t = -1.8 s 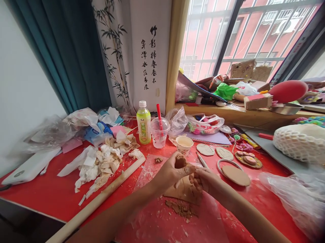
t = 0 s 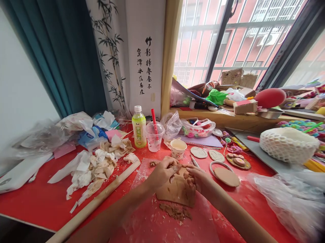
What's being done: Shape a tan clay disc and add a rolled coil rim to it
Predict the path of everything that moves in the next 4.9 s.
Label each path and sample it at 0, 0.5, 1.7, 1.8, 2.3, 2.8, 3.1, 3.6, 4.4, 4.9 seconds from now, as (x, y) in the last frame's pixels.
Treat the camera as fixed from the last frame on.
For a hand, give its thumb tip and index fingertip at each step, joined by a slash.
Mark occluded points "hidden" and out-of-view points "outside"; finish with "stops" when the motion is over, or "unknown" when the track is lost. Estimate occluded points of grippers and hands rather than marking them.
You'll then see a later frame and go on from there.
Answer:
small lump of tan clay: (176, 168) (174, 172) (178, 168) (178, 169) (181, 179) (184, 173) (186, 175) (184, 181) (185, 184) (186, 181)
left hand: (184, 164)/(180, 172) (179, 168)/(182, 173) (184, 168)/(184, 166) (184, 170)/(183, 172) (185, 180)/(186, 175) (182, 176)/(183, 170) (180, 179)/(180, 177) (184, 178)/(184, 179) (187, 184)/(189, 169) (189, 181)/(194, 162)
right hand: (185, 168)/(183, 167) (182, 171)/(180, 168) (183, 169)/(179, 172) (183, 168)/(179, 174) (181, 171)/(177, 173) (180, 173)/(178, 174) (179, 176)/(184, 184) (183, 174)/(189, 188) (186, 167)/(170, 167) (186, 168)/(177, 166)

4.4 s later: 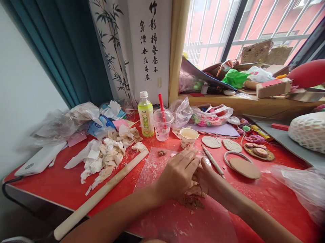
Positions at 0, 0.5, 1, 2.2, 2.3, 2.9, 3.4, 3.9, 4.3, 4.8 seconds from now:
small lump of tan clay: (197, 175) (199, 172) (200, 174) (175, 147) (175, 146) (178, 150) (178, 149) (176, 148) (176, 145) (182, 149)
left hand: (200, 175)/(201, 159) (203, 172)/(209, 151) (212, 186)/(206, 162) (180, 142)/(177, 153) (182, 142)/(178, 151) (183, 149)/(186, 147) (189, 152)/(184, 141) (182, 144)/(181, 151) (185, 145)/(182, 140) (192, 152)/(188, 147)
right hand: (198, 157)/(180, 157) (199, 158)/(188, 156) (211, 159)/(186, 170) (204, 153)/(182, 164) (204, 152)/(184, 164) (202, 151)/(187, 164) stops

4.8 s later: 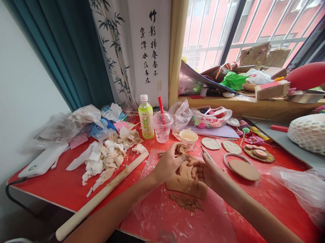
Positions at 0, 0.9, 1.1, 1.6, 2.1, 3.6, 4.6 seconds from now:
small lump of tan clay: (182, 151) (179, 152) (179, 150) (178, 152) (192, 164) hidden (182, 159)
left hand: (191, 153)/(188, 149) (188, 151)/(188, 150) (191, 157)/(186, 146) (184, 150)/(181, 157) (195, 171)/(200, 158) (193, 167)/(200, 151) (181, 161)/(192, 148)

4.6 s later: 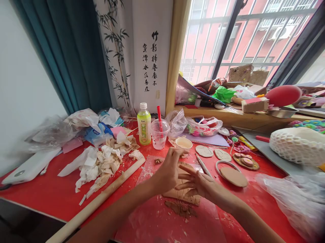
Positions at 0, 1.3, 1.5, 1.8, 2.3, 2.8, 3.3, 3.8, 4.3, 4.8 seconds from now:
small lump of tan clay: (178, 165) (192, 174) (190, 175) (190, 178) (188, 171) (184, 173) (185, 170) (193, 166) (194, 171) (190, 175)
left hand: (177, 168)/(187, 155) (197, 180)/(198, 164) (192, 178)/(191, 171) (189, 176)/(187, 174) (190, 176)/(197, 165) (192, 182)/(198, 169) (182, 171)/(184, 174) (196, 181)/(196, 161) (195, 182)/(199, 161) (188, 177)/(188, 177)
right hand: (194, 170)/(178, 165) (193, 167)/(192, 188) (191, 169)/(192, 188) (188, 171)/(184, 184) (192, 169)/(191, 182) (189, 169)/(190, 182) (186, 173)/(185, 185) (191, 165)/(183, 165) (195, 169)/(195, 182) (190, 172)/(187, 191)

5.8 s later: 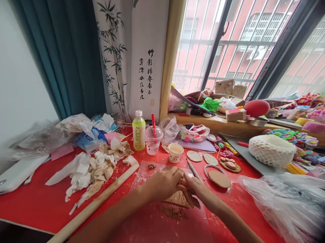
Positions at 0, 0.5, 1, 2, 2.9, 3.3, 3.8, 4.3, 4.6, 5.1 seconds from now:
small lump of tan clay: hidden hidden hidden (176, 168) (179, 175) (182, 179) (180, 182) (178, 173) (180, 174) (169, 161)
left hand: (184, 185)/(180, 178) (175, 175)/(182, 168) (170, 165)/(172, 164) (181, 172)/(184, 164) (184, 180)/(180, 172) (186, 185)/(181, 174) (184, 183)/(179, 178) (179, 177)/(183, 161) (175, 177)/(179, 168) (169, 163)/(173, 164)
right hand: (183, 173)/(182, 195) (185, 173)/(172, 168) (188, 167)/(186, 155) (187, 165)/(174, 169) (182, 171)/(174, 178) (183, 173)/(182, 181) (179, 179)/(179, 186) (185, 170)/(176, 167) (182, 172)/(170, 173) (183, 169)/(174, 177)

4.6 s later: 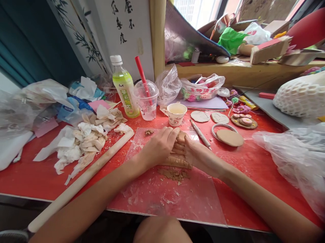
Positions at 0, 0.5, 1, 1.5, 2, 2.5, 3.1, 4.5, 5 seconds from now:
small lump of tan clay: (180, 138) (166, 124) (165, 127) (163, 126) (165, 128) (167, 131) (178, 141) (174, 143) (169, 133)
left hand: (174, 141)/(179, 131) (166, 127)/(172, 128) (169, 123)/(169, 132) (174, 126)/(167, 129) (168, 123)/(166, 133) (167, 131)/(170, 132) (180, 141)/(180, 139) (174, 144)/(175, 139) (174, 131)/(175, 130)
right hand: (182, 135)/(166, 137) (185, 131)/(173, 142) (185, 129)/(177, 140) (185, 130)/(178, 141) (185, 130)/(178, 141) (185, 131)/(179, 140) (181, 136)/(176, 142) (178, 142)/(173, 137) (177, 142)/(175, 137)

